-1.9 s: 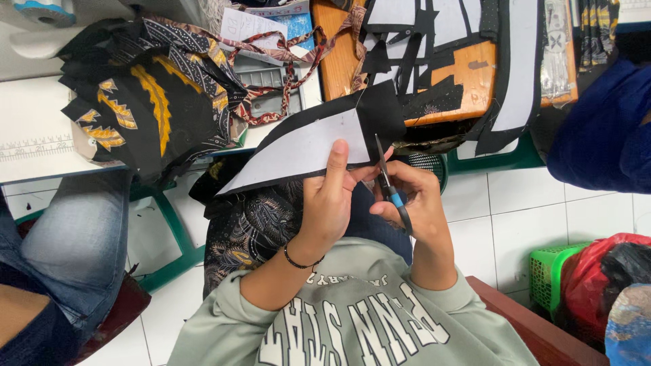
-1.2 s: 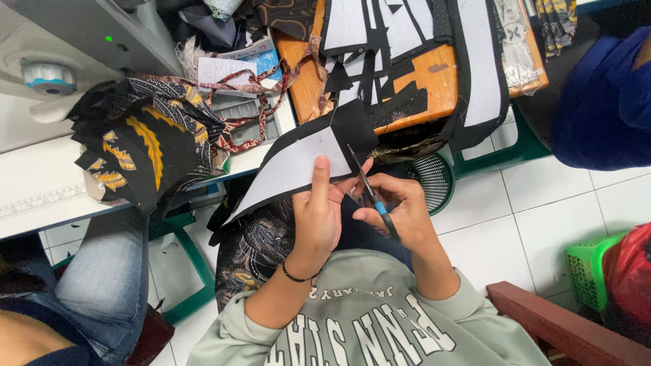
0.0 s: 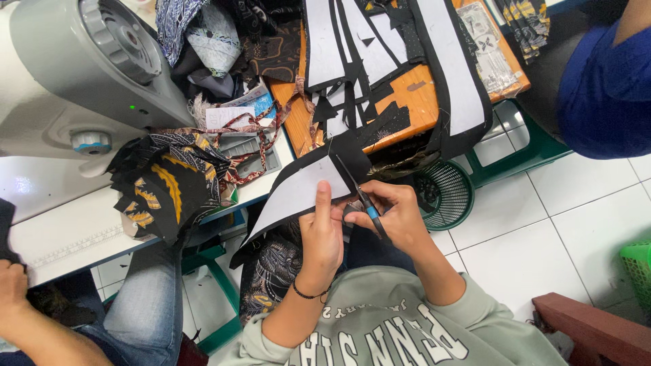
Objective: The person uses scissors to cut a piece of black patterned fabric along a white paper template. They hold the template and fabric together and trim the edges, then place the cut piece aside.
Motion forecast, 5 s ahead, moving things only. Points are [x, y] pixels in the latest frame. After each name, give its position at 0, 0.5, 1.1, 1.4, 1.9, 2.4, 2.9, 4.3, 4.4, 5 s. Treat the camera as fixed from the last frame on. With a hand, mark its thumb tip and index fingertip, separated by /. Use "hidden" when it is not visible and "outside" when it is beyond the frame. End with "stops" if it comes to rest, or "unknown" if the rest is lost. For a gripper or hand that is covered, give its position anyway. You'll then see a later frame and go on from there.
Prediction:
black fabric strip with white template: [301, 187] [297, 189] [296, 193] [291, 191] [294, 196] [296, 198] [295, 202] [305, 233] [302, 221] [316, 138]
scissors with blue and black handles: [365, 201] [363, 201] [363, 199] [361, 202] [360, 206] [360, 203] [362, 207] [466, 194] [490, 185] [421, 164]
left hand: [320, 186]/[338, 174] [317, 184]/[336, 175] [320, 190]/[332, 176] [311, 189]/[314, 164] [313, 190]/[324, 173] [315, 193]/[326, 179] [318, 195]/[328, 181] [347, 250]/[351, 197] [341, 240]/[347, 180] [275, 60]/[294, 37]
right hand: [346, 219]/[355, 200] [344, 223]/[355, 199] [343, 215]/[356, 197] [341, 216]/[352, 201] [340, 219]/[351, 201] [342, 220]/[353, 202] [344, 223]/[354, 205] [418, 213]/[430, 182] [438, 197]/[455, 166] [382, 191]/[393, 167]

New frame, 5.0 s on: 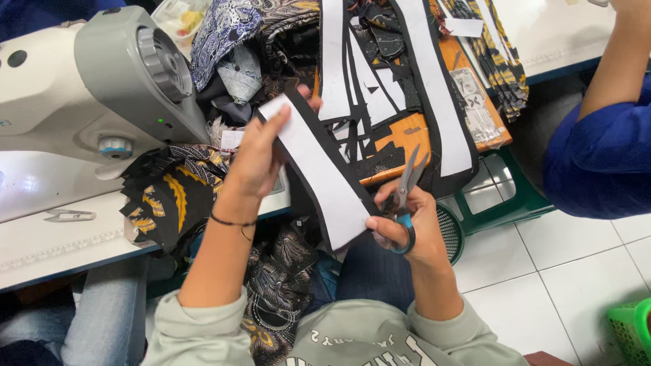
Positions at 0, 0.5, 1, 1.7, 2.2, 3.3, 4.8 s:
black fabric strip with white template: [317, 171] [306, 101] [316, 122] [322, 134] [318, 133] [307, 136] [302, 144]
scissors with blue and black handles: [404, 201] [364, 172] [373, 196] [379, 240] [389, 226] [364, 247] [364, 235]
left hand: [291, 107]/[308, 90] [262, 74]/[244, 49] [327, 211]/[342, 206] [331, 208]/[346, 204] [328, 210]/[338, 202] [313, 199]/[325, 187] [314, 204]/[328, 195]
right hand: [370, 222]/[381, 202] [335, 185]/[346, 168] [347, 212]/[355, 194] [362, 251]/[367, 235] [368, 234]/[375, 218] [346, 261]/[352, 241] [345, 250]/[352, 233]

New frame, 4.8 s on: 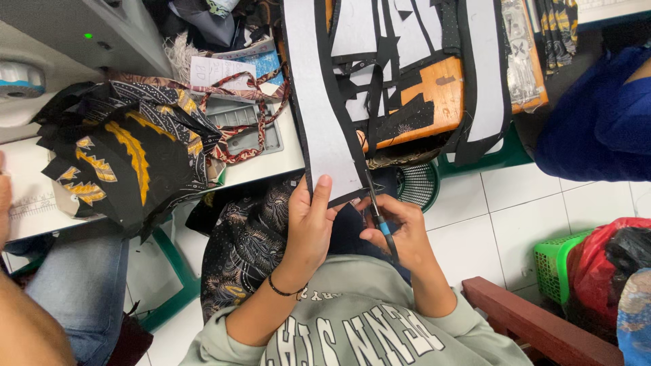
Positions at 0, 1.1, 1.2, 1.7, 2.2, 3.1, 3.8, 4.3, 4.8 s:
black fabric strip with white template: [310, 91] [317, 73] [321, 74] [320, 72] [315, 75] [316, 75] [323, 75] [324, 68] [322, 67]
scissors with blue and black handles: [379, 217] [381, 217] [384, 217] [385, 213] [383, 210] [378, 208] stops
left hand: [323, 178]/[340, 164] [328, 175]/[345, 160] [313, 165]/[346, 154] [348, 165]/[356, 149] [345, 166]/[351, 150] [343, 158]/[348, 142] [345, 157]/[351, 139] [338, 142]/[343, 126] [341, 153]/[344, 133]
right hand: [358, 235]/[361, 210] [358, 230]/[368, 211] [359, 231]/[369, 212] [361, 228]/[371, 209] [359, 224]/[370, 205] [356, 221]/[366, 197] [355, 215]/[365, 192] stops

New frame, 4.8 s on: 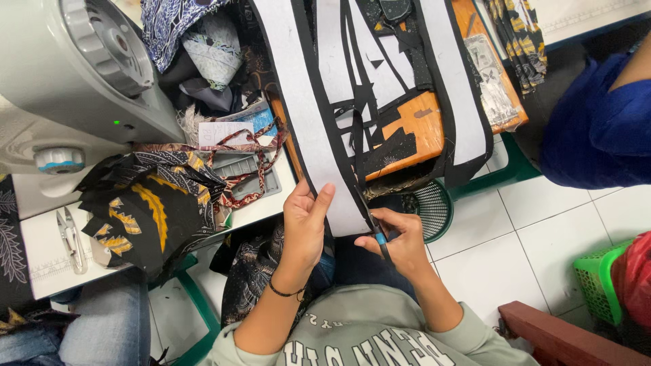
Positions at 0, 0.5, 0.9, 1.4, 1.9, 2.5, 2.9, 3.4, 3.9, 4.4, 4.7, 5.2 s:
black fabric strip with white template: [304, 117] [304, 114] [303, 115] [308, 116] [308, 120] [312, 119] [310, 124] [314, 140] [315, 143] [316, 153] [317, 153] [314, 159]
left hand: [330, 186]/[332, 169] [329, 188]/[333, 170] [331, 190]/[335, 173] [335, 179]/[343, 163] [337, 185]/[346, 171] [334, 172]/[344, 155] [334, 175]/[344, 158] [335, 180]/[345, 161] [332, 170]/[339, 152] stops

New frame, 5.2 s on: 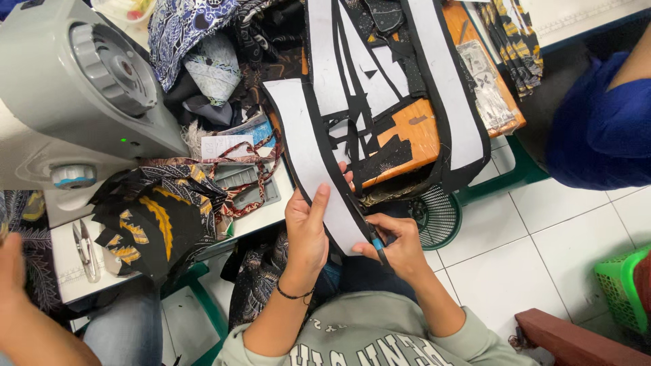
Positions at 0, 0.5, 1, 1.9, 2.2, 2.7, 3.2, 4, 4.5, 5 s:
black fabric strip with white template: [313, 169] [315, 168] [315, 169] [319, 172] [320, 175] [321, 177] [322, 179] [327, 185] [332, 190] [336, 195]
left hand: [328, 183]/[336, 164] [331, 186]/[339, 168] [330, 187]/[337, 170] [331, 185]/[342, 168] [333, 188]/[342, 172] [335, 192]/[345, 175] [332, 192]/[346, 173] [320, 192]/[341, 197] [330, 201]/[339, 210] [337, 209]/[346, 215]
right hand: [355, 248]/[362, 227] [354, 247]/[361, 226] [353, 245]/[359, 224] [354, 246]/[362, 227] [354, 247]/[361, 227] [354, 247]/[360, 227] [356, 248]/[360, 228] [371, 258]/[366, 246] [356, 254]/[353, 235] [356, 253]/[353, 230]

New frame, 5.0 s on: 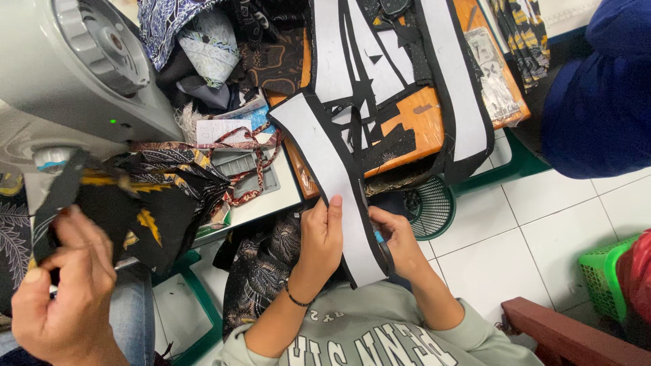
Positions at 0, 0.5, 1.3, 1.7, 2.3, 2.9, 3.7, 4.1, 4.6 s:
black fabric strip with white template: [337, 183] [335, 185] [334, 186] [331, 187] [330, 189] [332, 193] [330, 197] [332, 197] [337, 198]
left hand: [337, 197]/[345, 204] [335, 198]/[342, 210] [326, 167]/[333, 141] [324, 174]/[330, 148] [319, 176]/[323, 147] [322, 177]/[325, 147] [320, 181]/[324, 152] [323, 185]/[325, 154] [331, 190]/[338, 161]
right hand: [355, 242]/[351, 219] [353, 238]/[351, 216] [355, 242]/[354, 221] [352, 242]/[354, 227] [354, 247]/[356, 232] [353, 247]/[354, 231] [353, 242]/[350, 227] [352, 235]/[350, 221] [352, 233]/[353, 214]

